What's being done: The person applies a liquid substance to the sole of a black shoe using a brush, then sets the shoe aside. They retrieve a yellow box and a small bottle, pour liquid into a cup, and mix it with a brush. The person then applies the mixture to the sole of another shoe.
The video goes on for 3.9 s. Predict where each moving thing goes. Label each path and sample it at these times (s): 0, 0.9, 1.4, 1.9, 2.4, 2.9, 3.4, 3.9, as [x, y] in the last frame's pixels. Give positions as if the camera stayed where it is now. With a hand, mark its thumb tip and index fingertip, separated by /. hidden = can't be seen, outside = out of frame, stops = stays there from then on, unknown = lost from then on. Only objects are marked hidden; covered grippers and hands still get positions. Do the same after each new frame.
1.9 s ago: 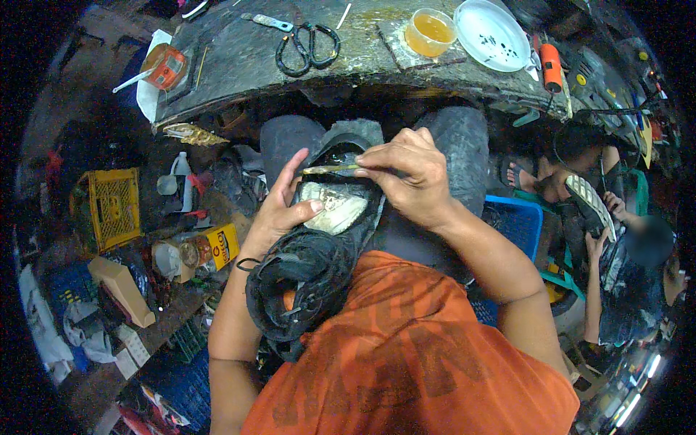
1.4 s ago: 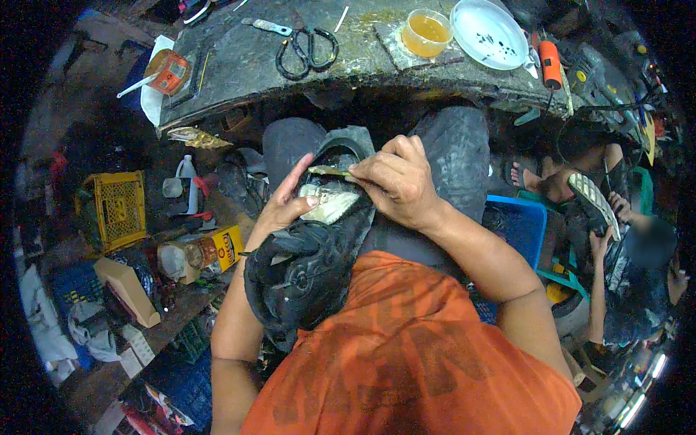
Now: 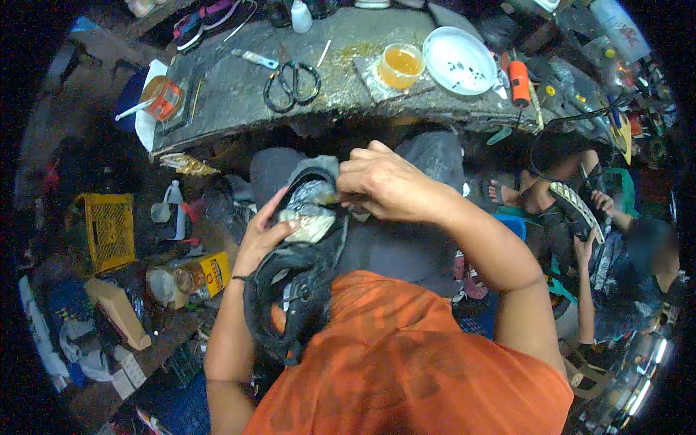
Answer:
black lace-up boot with peeled sole: [299, 252] [276, 198] [337, 201] [341, 202] [343, 204] [343, 213] [350, 217] [342, 214]
yellow-green glue brush: [337, 198] [441, 48] [419, 58] [359, 125] [353, 142] [357, 124] [356, 138] [358, 120]
left hand: [293, 223]/[286, 188] [262, 161]/[232, 118] [319, 163]/[291, 129] [327, 164]/[286, 129] [329, 175]/[276, 129] [326, 189]/[274, 133] [338, 191]/[284, 124] [325, 193]/[270, 132]
right hand: [354, 199]/[348, 193] [450, 39]/[449, 41] [454, 51]/[443, 53] [377, 140]/[368, 125] [371, 146]/[368, 132] [378, 142]/[368, 128] [376, 137]/[365, 128] [384, 142]/[373, 127]

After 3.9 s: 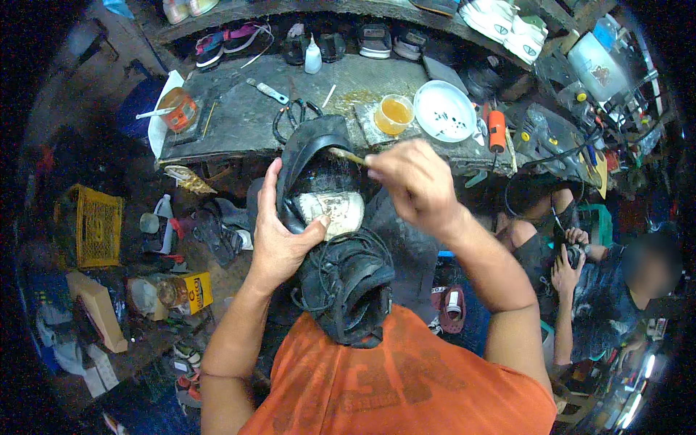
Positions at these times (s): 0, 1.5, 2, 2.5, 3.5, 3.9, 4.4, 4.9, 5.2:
black lace-up boot with peeled sole: [335, 239] [348, 215] [304, 201] [274, 252] [281, 322] [281, 317] [277, 315] stops
yellow-green glue brush: [359, 160] [434, 91] [420, 115] [401, 157] [369, 301] [368, 274] [367, 274] [365, 262] [362, 256]
left hand: [323, 220]/[280, 161] [332, 220]/[295, 197] [297, 163]/[280, 138] [296, 212]/[316, 187] [316, 295]/[347, 245] [313, 287]/[344, 234] [313, 284]/[342, 234] [310, 283]/[335, 234] [308, 278]/[330, 228]
right hand: [377, 180]/[371, 166] [458, 91]/[448, 89] [450, 106]/[442, 107] [446, 128]/[421, 129] [383, 304]/[373, 295] [374, 278]/[367, 264] [372, 271]/[365, 260] [365, 254]/[363, 243] [366, 248]/[367, 236]

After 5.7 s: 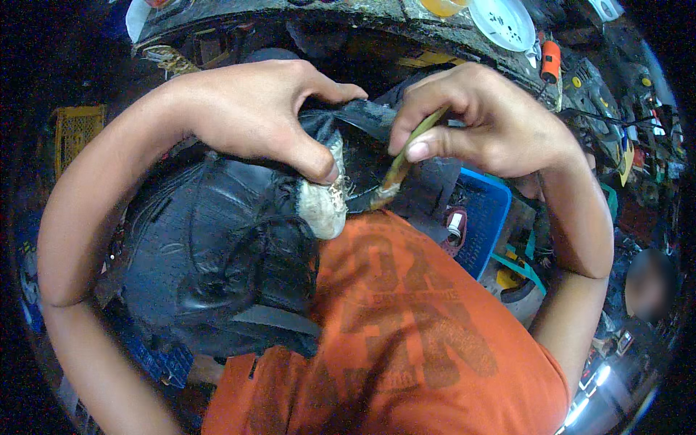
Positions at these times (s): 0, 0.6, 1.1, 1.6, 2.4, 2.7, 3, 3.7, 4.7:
black lace-up boot with peeled sole: [266, 217] [262, 217] [279, 204] [282, 191] [295, 138] [276, 142] [267, 143] [248, 147] [179, 66]
yellow-green glue brush: [405, 160] [377, 163] [377, 148] [386, 148] [385, 56] [381, 52] [378, 60] [342, 67] outside
left hand: [321, 170]/[352, 104] [331, 156]/[341, 117] [343, 161]/[342, 121] [333, 159]/[353, 103] [294, 131]/[322, 84] [270, 130]/[250, 116] [287, 162]/[256, 154] [230, 150]/[250, 142] [185, 108]/[194, 85]
right hand: [413, 163]/[408, 145] [412, 160]/[405, 147] [381, 147]/[380, 134] [384, 137]/[381, 129] [417, 77]/[400, 63] [420, 76]/[404, 60] [418, 81]/[401, 65] [380, 87]/[370, 70] outside

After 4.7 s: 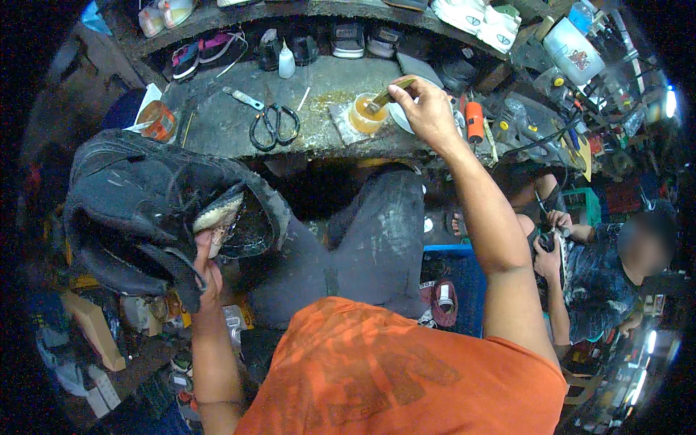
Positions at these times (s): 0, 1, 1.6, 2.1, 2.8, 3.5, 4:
black lace-up boot with peeled sole: [185, 207] [219, 192] [240, 181] [230, 196] [222, 200] [248, 194] [262, 192]
yellow-green glue brush: [389, 94] [383, 101] [332, 167] [293, 224] [292, 219] [278, 253] [291, 245]
left hand: [196, 242]/[199, 222] [225, 226]/[218, 207] [248, 222]/[196, 187] [248, 220]/[198, 194] [248, 230]/[203, 210] [251, 223]/[209, 205] [266, 221]/[219, 202]
right hand: [396, 86]/[398, 83] [398, 82]/[394, 88] [292, 220]/[284, 210] [288, 203]/[294, 210] [290, 206]/[291, 213] [284, 245]/[277, 236] [299, 247]/[289, 243]

